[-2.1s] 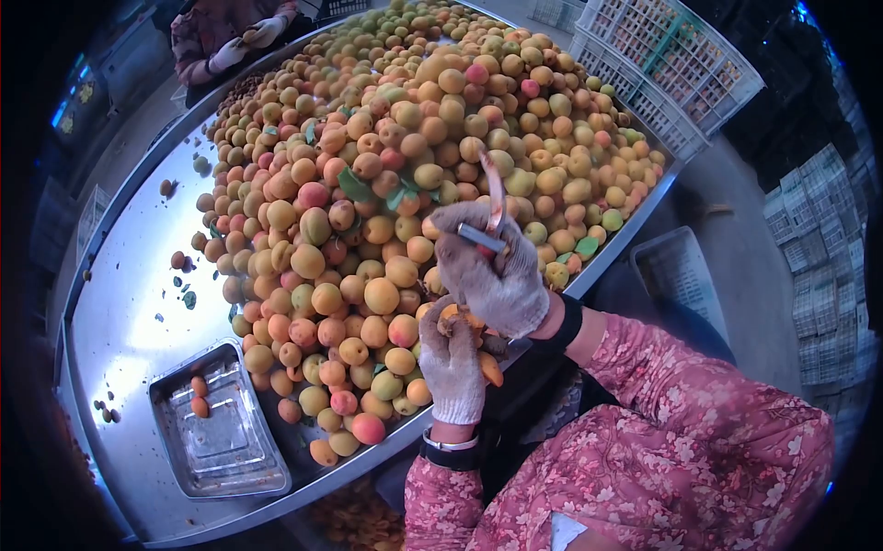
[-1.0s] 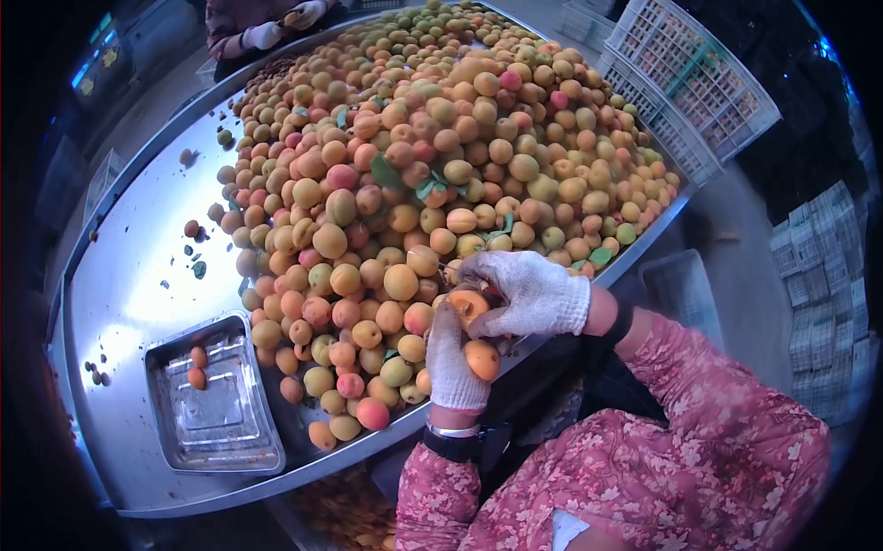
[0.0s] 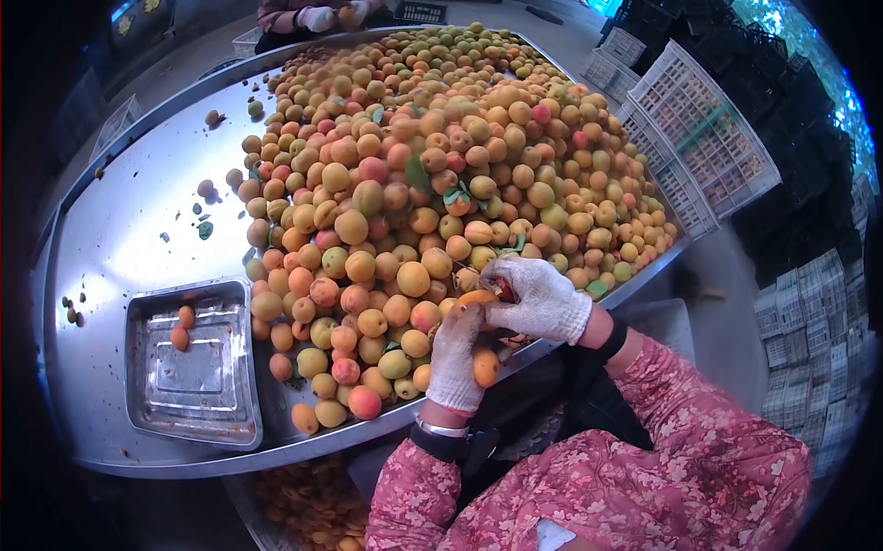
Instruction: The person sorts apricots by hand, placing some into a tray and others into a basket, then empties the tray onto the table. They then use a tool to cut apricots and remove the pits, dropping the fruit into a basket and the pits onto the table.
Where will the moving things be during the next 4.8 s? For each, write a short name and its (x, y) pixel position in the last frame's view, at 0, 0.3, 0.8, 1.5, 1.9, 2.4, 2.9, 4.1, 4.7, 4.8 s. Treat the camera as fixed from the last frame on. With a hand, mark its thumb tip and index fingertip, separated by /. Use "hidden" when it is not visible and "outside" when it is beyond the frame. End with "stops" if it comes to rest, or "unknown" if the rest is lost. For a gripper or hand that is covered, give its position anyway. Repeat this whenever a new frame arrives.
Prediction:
red-handled pitting knife: (502, 287) (505, 279) (491, 340) (333, 242) (213, 274) (245, 240) (453, 262) (477, 298) (465, 307) (463, 308)
orange apricot half: (476, 299) (478, 281) (468, 336) (343, 275) (207, 330) stops
orange apricot half: (484, 365) (477, 359) (476, 358) (354, 303) (195, 369) stops
yellow-green apricot: (266, 306) (266, 306) (266, 306) (266, 306) (266, 306) (260, 278) (420, 290) (441, 303) (438, 311) (440, 311)
left hand: (460, 309)/(483, 302) (437, 300)/(474, 289) (420, 301)/(463, 288) (371, 308)/(413, 281) (385, 305)/(400, 292) (374, 310)/(382, 289) (403, 314)/(413, 277) (454, 302)/(440, 274) (454, 309)/(434, 290) (456, 307)/(436, 288)
right hand: (480, 315)/(486, 282) (486, 295)/(496, 264) (478, 367)/(470, 322) (336, 293)/(321, 260) (218, 308)/(221, 286) (248, 283)/(253, 264) (436, 288)/(433, 285) (479, 314)/(485, 302) (463, 325)/(472, 311) (461, 325)/(471, 313)

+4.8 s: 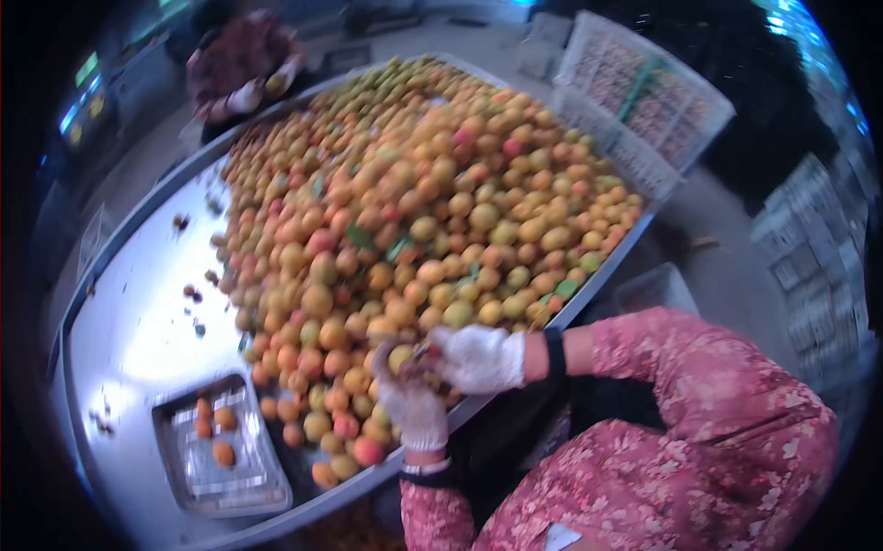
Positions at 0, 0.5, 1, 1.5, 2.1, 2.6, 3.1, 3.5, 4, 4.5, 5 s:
red-handled pitting knife: (425, 350) (433, 339) (446, 353) (438, 363) (439, 358) (446, 352) (443, 350) (445, 343) (454, 343) (465, 338) (464, 340)
yellow-green apricot: (403, 360) (410, 347) (396, 344) (396, 352) (397, 347) (404, 343) (412, 339) (411, 334) (418, 334) (418, 336) (423, 339)
left hand: (407, 357)/(393, 340) (397, 354)/(404, 324) (382, 350)/(380, 319) (378, 364)/(388, 328) (362, 355)/(406, 319) (372, 348)/(410, 316) (381, 342)/(416, 312) (400, 339)/(413, 316) (390, 338)/(440, 314) (414, 339)/(422, 314) (428, 337)/(417, 316)
right hand: (427, 366)/(435, 352) (437, 341)/(452, 379) (447, 371)/(454, 353) (436, 382)/(447, 361) (438, 375)/(445, 350) (443, 370)/(453, 344) (443, 368)/(445, 342) (446, 363)/(447, 342) (453, 364)/(464, 346) (467, 356)/(475, 338) (465, 357)/(475, 339)

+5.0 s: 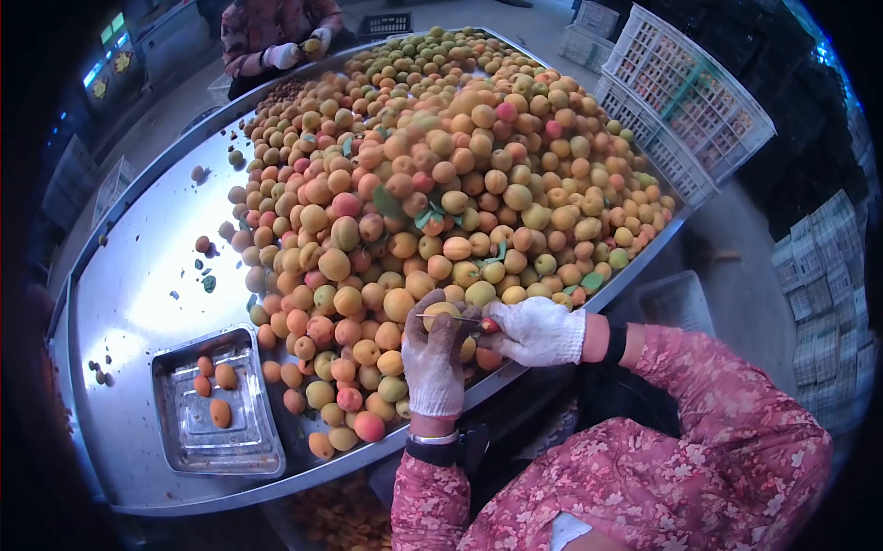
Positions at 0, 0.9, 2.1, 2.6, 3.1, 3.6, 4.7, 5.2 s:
red-handled pitting knife: (484, 324) (486, 338) hidden hidden (448, 322) (463, 296) (476, 269) (487, 224)
yellow-green apricot: (441, 318) (448, 329) (438, 310) (423, 310) (421, 313) (437, 297) (449, 308) (448, 318)
left hand: (448, 317)/(438, 293) (461, 327)/(448, 302) (449, 322)/(431, 288) (432, 323)/(418, 288) (434, 325)/(415, 287) (442, 329)/(427, 292) (436, 313)/(428, 285) (461, 321)/(442, 296)
right hand: (484, 342)/(496, 324) (479, 358)/(480, 367) (467, 333)/(439, 281) (456, 328)/(419, 287) (448, 334)/(422, 287) (457, 322)/(443, 298) (458, 286)/(460, 289) (458, 228)/(448, 214)

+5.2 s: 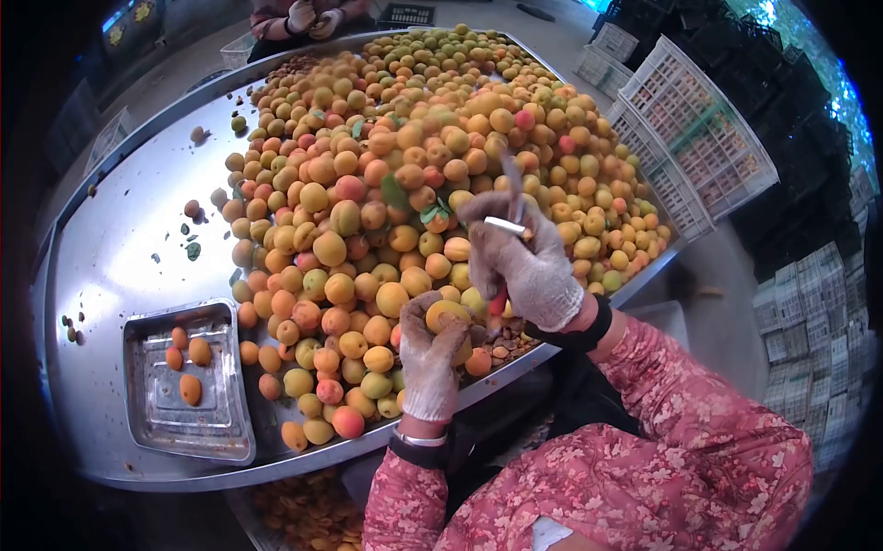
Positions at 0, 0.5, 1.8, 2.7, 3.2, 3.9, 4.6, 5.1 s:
red-handled pitting knife: (509, 230) (508, 236) (533, 243) (512, 239) (482, 245) (497, 239) (528, 270) (505, 252)
yellow-green apricot: (447, 320) (443, 321) (453, 338) (455, 344) (470, 350) (461, 344) (460, 346) (465, 353)
left hand: (461, 324)/(443, 296) (462, 319)/(437, 293) (471, 338)/(462, 317) (474, 341)/(461, 318) (499, 354)/(486, 334) (480, 347)/(464, 321) (482, 355)/(473, 330) (484, 356)/(478, 336)
right hand: (479, 230)/(470, 214) (460, 246)/(456, 205) (496, 238)/(485, 229) (481, 240)/(469, 230) (446, 246)/(436, 245) (465, 237)/(454, 230) (477, 279)/(474, 258) (471, 255)/(463, 243)

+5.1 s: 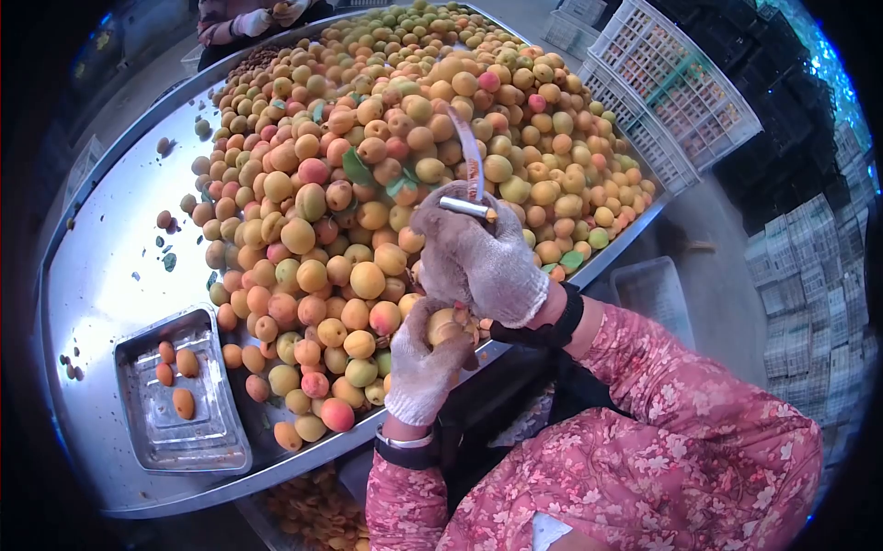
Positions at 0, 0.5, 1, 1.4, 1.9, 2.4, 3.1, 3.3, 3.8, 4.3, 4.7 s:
red-handled pitting knife: (472, 211) (486, 201) (487, 196) (506, 213) (469, 244) (478, 204) (486, 209) (492, 212) (515, 194) (495, 221) (501, 216)
yellow-green apricot: (446, 328) (430, 314) (436, 324) (436, 321) (438, 325) (444, 327) (456, 329) (459, 330) (461, 323) (464, 325) (450, 331)
left hand: (467, 329)/(459, 308) (458, 318)/(423, 286) (464, 325)/(440, 296) (460, 325)/(445, 299) (465, 322)/(451, 306) (474, 328)/(448, 303) (485, 324)/(462, 306) (490, 328)/(467, 305) (490, 326)/(472, 307) (496, 330)/(468, 303) (473, 314)/(466, 296)
right hand: (434, 218)/(424, 207) (440, 201)/(436, 195) (457, 191)/(443, 205) (453, 228)/(447, 199) (412, 267)/(411, 234) (446, 202)/(431, 200) (455, 202)/(451, 219) (462, 204)/(460, 222) (485, 184)/(475, 198) (468, 210)/(464, 228) (484, 183)/(480, 204)

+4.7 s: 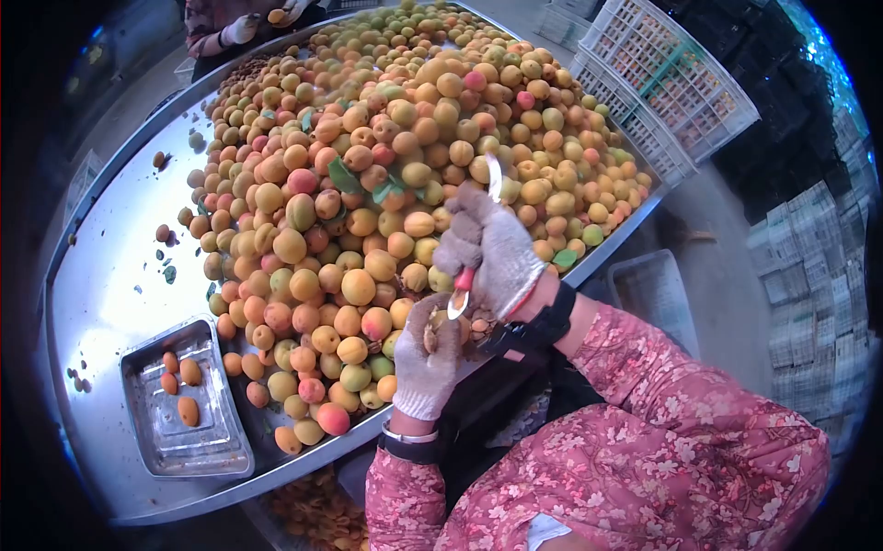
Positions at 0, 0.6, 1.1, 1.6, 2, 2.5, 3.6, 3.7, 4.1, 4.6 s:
red-handled pitting knife: (483, 220) (484, 288) (520, 293) (515, 315) (530, 324) (610, 298) (607, 376) (601, 384) (604, 397) (595, 400)
yellow-green apricot: (441, 335) (452, 337) (459, 335) (212, 412) stops
red-orange apricot: (333, 419) (333, 419) (333, 419) (333, 419) (333, 419) (333, 419) (540, 394) (531, 394) (520, 398) (534, 407)
left hand: (459, 319)/(452, 301) (386, 314)/(468, 289) (446, 315)/(458, 293) (179, 425)/(187, 400) (288, 423)/(275, 415) (352, 430)/(318, 406) (574, 416)/(549, 375) (552, 411)/(543, 378) (518, 413)/(543, 378) (535, 422)/(556, 388)
right hand: (465, 188)/(461, 209) (468, 319)/(455, 307) (498, 329)/(489, 315) (501, 324)/(498, 324) (528, 322)/(513, 343) (614, 303)/(582, 313) (613, 399)/(591, 382) (610, 404)/(586, 389) (611, 419)/(596, 402) (594, 421)/(588, 399)

